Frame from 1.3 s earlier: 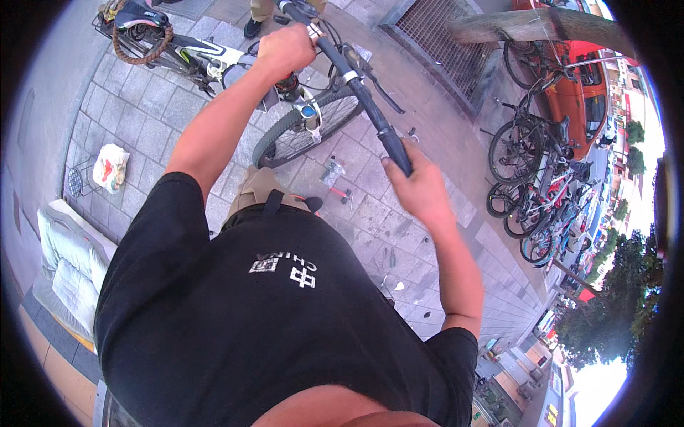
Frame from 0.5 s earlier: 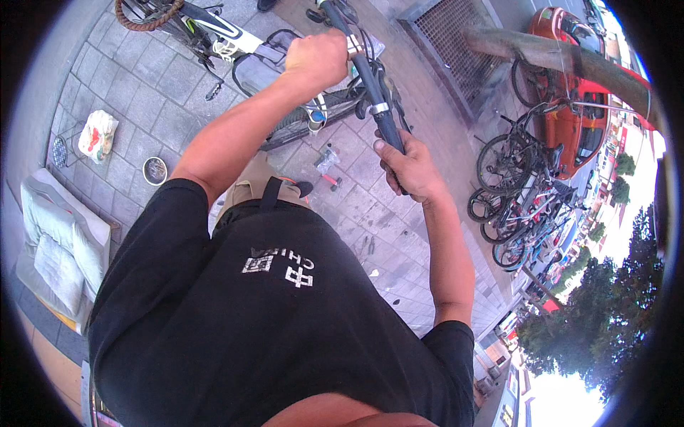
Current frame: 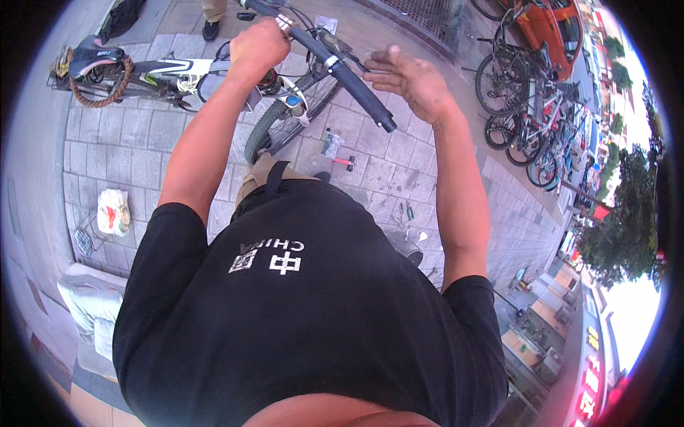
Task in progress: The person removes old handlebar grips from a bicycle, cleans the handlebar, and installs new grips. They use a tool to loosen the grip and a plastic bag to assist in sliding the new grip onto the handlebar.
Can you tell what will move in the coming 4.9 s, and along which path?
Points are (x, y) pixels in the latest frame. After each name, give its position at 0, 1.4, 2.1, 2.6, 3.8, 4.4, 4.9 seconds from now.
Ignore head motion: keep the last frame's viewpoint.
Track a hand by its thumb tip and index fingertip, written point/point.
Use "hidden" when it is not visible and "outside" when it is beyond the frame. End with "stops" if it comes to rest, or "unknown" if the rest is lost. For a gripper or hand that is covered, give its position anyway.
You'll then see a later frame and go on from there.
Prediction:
white and black mountain bike: (230, 80) (114, 72) (208, 73) (247, 84) (235, 85) stops
black handlebar bar end: hidden (346, 166) (375, 177) (448, 149) (404, 116) (381, 142) (381, 142)
right hand: (386, 51)/(371, 60) (343, 172)/(347, 173) (378, 180)/(368, 174) (452, 144)/(431, 134) (388, 103)/(388, 91) (457, 135)/(438, 118) (404, 99)/(397, 96)

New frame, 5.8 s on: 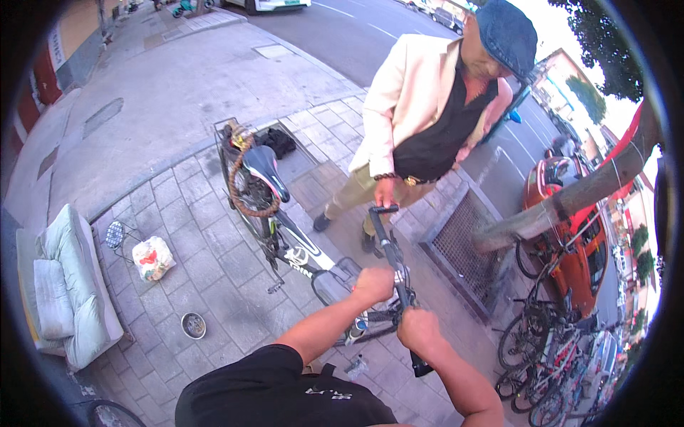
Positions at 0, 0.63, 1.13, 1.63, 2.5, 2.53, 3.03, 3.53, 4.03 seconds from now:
white and black mountain bike: (337, 283) (334, 285) (343, 286) (301, 231) (323, 258) (324, 265) (339, 285) (335, 281) (340, 284)
long silver hex key: (369, 404) (369, 404) (369, 404) (358, 409) (315, 404) (315, 405) (357, 402) (354, 375) (363, 364)
small hex key: hidden (470, 299) (451, 401) hidden hidden hidden hidden hidden hidden
left hand: (387, 284)/(386, 279) (388, 286)/(386, 277) (359, 253)/(357, 247) (336, 184)/(337, 178) (348, 224)/(343, 213) (344, 231)/(341, 220) (381, 274)/(374, 267) (389, 286)/(386, 278) (384, 285)/(377, 276)
right hand: (407, 325)/(410, 320) (474, 318)/(479, 327) (449, 398)/(446, 398) (354, 405)/(355, 407) (313, 407)/(309, 407) (311, 410)/(307, 410) (359, 403)/(353, 404) (356, 372)/(351, 374) (368, 361)/(359, 366)

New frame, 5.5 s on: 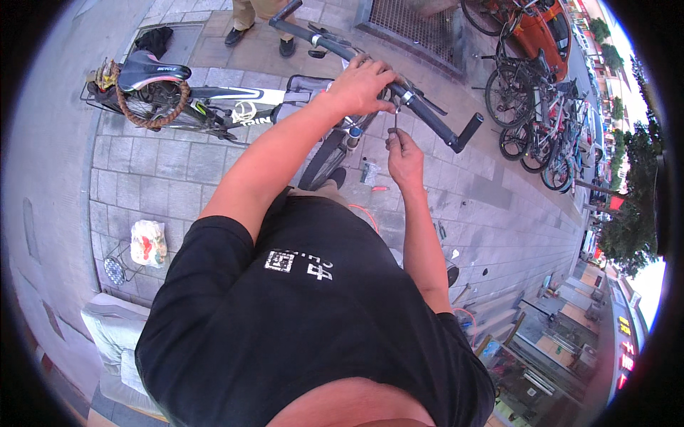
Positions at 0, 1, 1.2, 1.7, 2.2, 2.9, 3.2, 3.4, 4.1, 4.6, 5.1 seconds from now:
white and black mountain bike: (299, 109) (306, 102) (305, 102) (308, 101) (310, 99) (314, 101) (312, 98) (307, 100) (307, 105) stops
long silver hex key: (395, 123) (380, 119) (384, 123) (396, 129) (402, 124) (404, 124) (404, 120) (410, 126) (415, 121) (359, 51) (342, 84)
left hand: (390, 109)/(397, 80) (389, 110)/(396, 82) (388, 113)/(396, 82) (389, 115)/(398, 82) (391, 112)/(397, 83) (389, 111)/(395, 82) (390, 111)/(394, 81) (390, 112)/(394, 84) (395, 112)/(394, 85) (345, 65)/(339, 58) (321, 60)/(325, 64)
right hand: (393, 136)/(392, 131) (374, 118)/(373, 114) (380, 128)/(381, 120) (395, 139)/(398, 132) (409, 137)/(409, 133) (410, 133)/(411, 129) (414, 130)/(416, 134) (424, 140)/(425, 146) (434, 133)/(435, 133) (370, 64)/(380, 65) (358, 106)/(359, 104)

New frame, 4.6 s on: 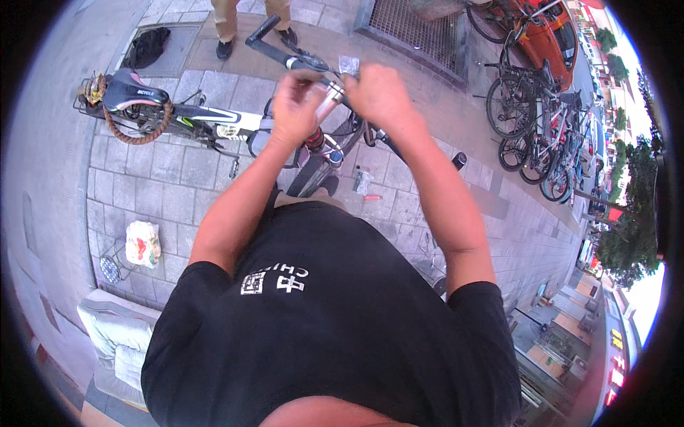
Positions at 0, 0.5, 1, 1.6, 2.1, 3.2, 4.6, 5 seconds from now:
white and black mountain bike: (278, 128) (280, 130) (276, 132) (283, 131) (284, 131) (291, 136) (299, 140) (336, 171)
black handlebar bar end: (457, 162) (457, 162) (457, 162) (457, 162) (457, 162) (457, 162) (467, 194) (441, 190)
long silver hex key: (337, 73) (319, 108) (339, 84) (400, 88) (355, 97) hidden (445, 139) (432, 155)
left hand: (321, 90)/(316, 80) (298, 82)/(304, 85) (314, 86)/(312, 86) (355, 126)/(358, 100) (354, 131)/(350, 104) (353, 130)/(351, 107) (337, 119)/(335, 96) (416, 145)/(404, 144)
right hand: (348, 88)/(361, 87) (336, 132)/(337, 129) (347, 113)/(352, 106) (399, 99)/(403, 108) (359, 99)/(359, 117) (476, 172)/(464, 177) (449, 147)/(421, 150) (429, 161)/(410, 157)

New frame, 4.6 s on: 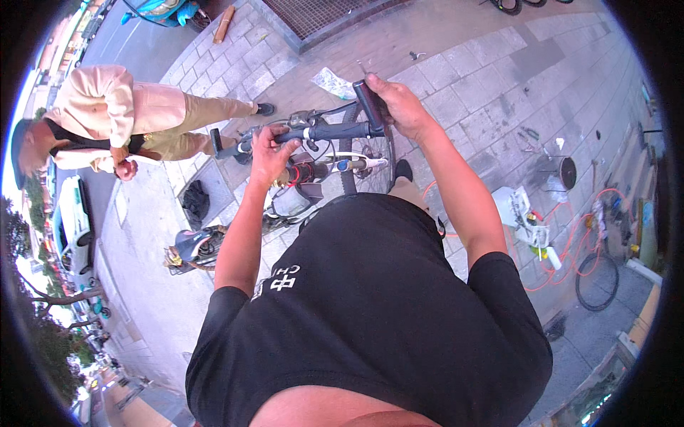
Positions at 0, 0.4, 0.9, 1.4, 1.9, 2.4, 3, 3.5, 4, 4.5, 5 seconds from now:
white and black mountain bike: (294, 181) (308, 187) (314, 208) (346, 211) (384, 185) (355, 220) (342, 207) (270, 197) (273, 194) (291, 200) (275, 204)
black handlebar bar end: (369, 107) (367, 123) (373, 150) (355, 153) (351, 108) (382, 126) (400, 118) (363, 127) (356, 125) (368, 126) (367, 128)
long silver hex key: (364, 70) (387, 87) (423, 207) (389, 213) (383, 159) (350, 164) (354, 147) (367, 177) (371, 155) (354, 168) (435, 152)
left hand: (301, 144)/(286, 133) (338, 108)/(345, 112) (376, 133)/(366, 144) (349, 140)/(349, 147) (366, 98)/(358, 110) (371, 83)/(374, 101) (389, 96)/(381, 113) (406, 124)/(390, 131) (401, 119)/(385, 130) (393, 115)/(381, 127) (396, 119)/(378, 131)
right hand: (371, 73)/(363, 99) (390, 94)/(375, 109) (421, 206)/(419, 201) (392, 206)/(386, 190) (399, 162)/(385, 153) (361, 160)/(345, 166) (365, 147)/(350, 145) (396, 154)/(383, 150) (386, 150)/(376, 144) (379, 154)/(367, 155) (431, 149)/(419, 141)

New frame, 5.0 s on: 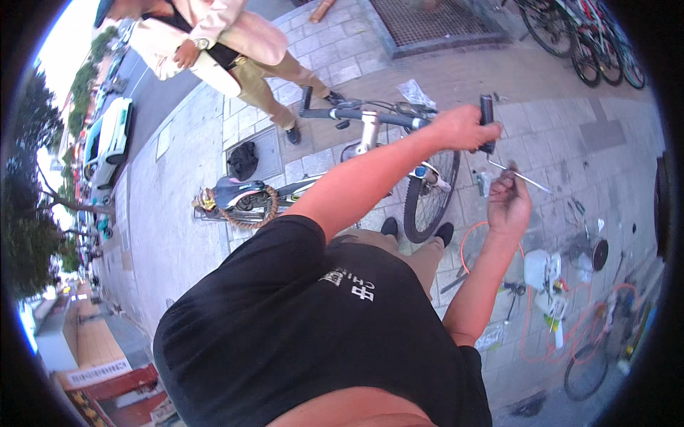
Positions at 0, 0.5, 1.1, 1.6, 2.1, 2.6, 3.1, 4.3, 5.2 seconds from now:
white and black mountain bike: (358, 171) (360, 165) (377, 177) (375, 175) (354, 172) (376, 170) (380, 165) (395, 166) (353, 173)
black handlebar bar end: (487, 121) (486, 121) (481, 122) (483, 123) (488, 123) (478, 130) (477, 139) (477, 134) (484, 139)
long silver hex key: (517, 175) (470, 153) (447, 160) (492, 181) (515, 171) (490, 173) hidden hidden hidden
left hand: (499, 130)/(476, 138) (501, 131)/(475, 138) (495, 130)/(473, 139) (498, 133)/(475, 142) (501, 137)/(480, 148) (491, 149)/(470, 151) (487, 162)/(464, 157) (492, 153)/(471, 154) (488, 133)/(466, 129)
right hand: (516, 171)/(506, 160) (475, 142)/(470, 140) (448, 155)/(437, 153) (496, 193)/(494, 173) (539, 172)/(527, 167) (536, 152)/(528, 153) (484, 137)/(476, 141) (469, 139)/(469, 136) (466, 166)/(465, 162)

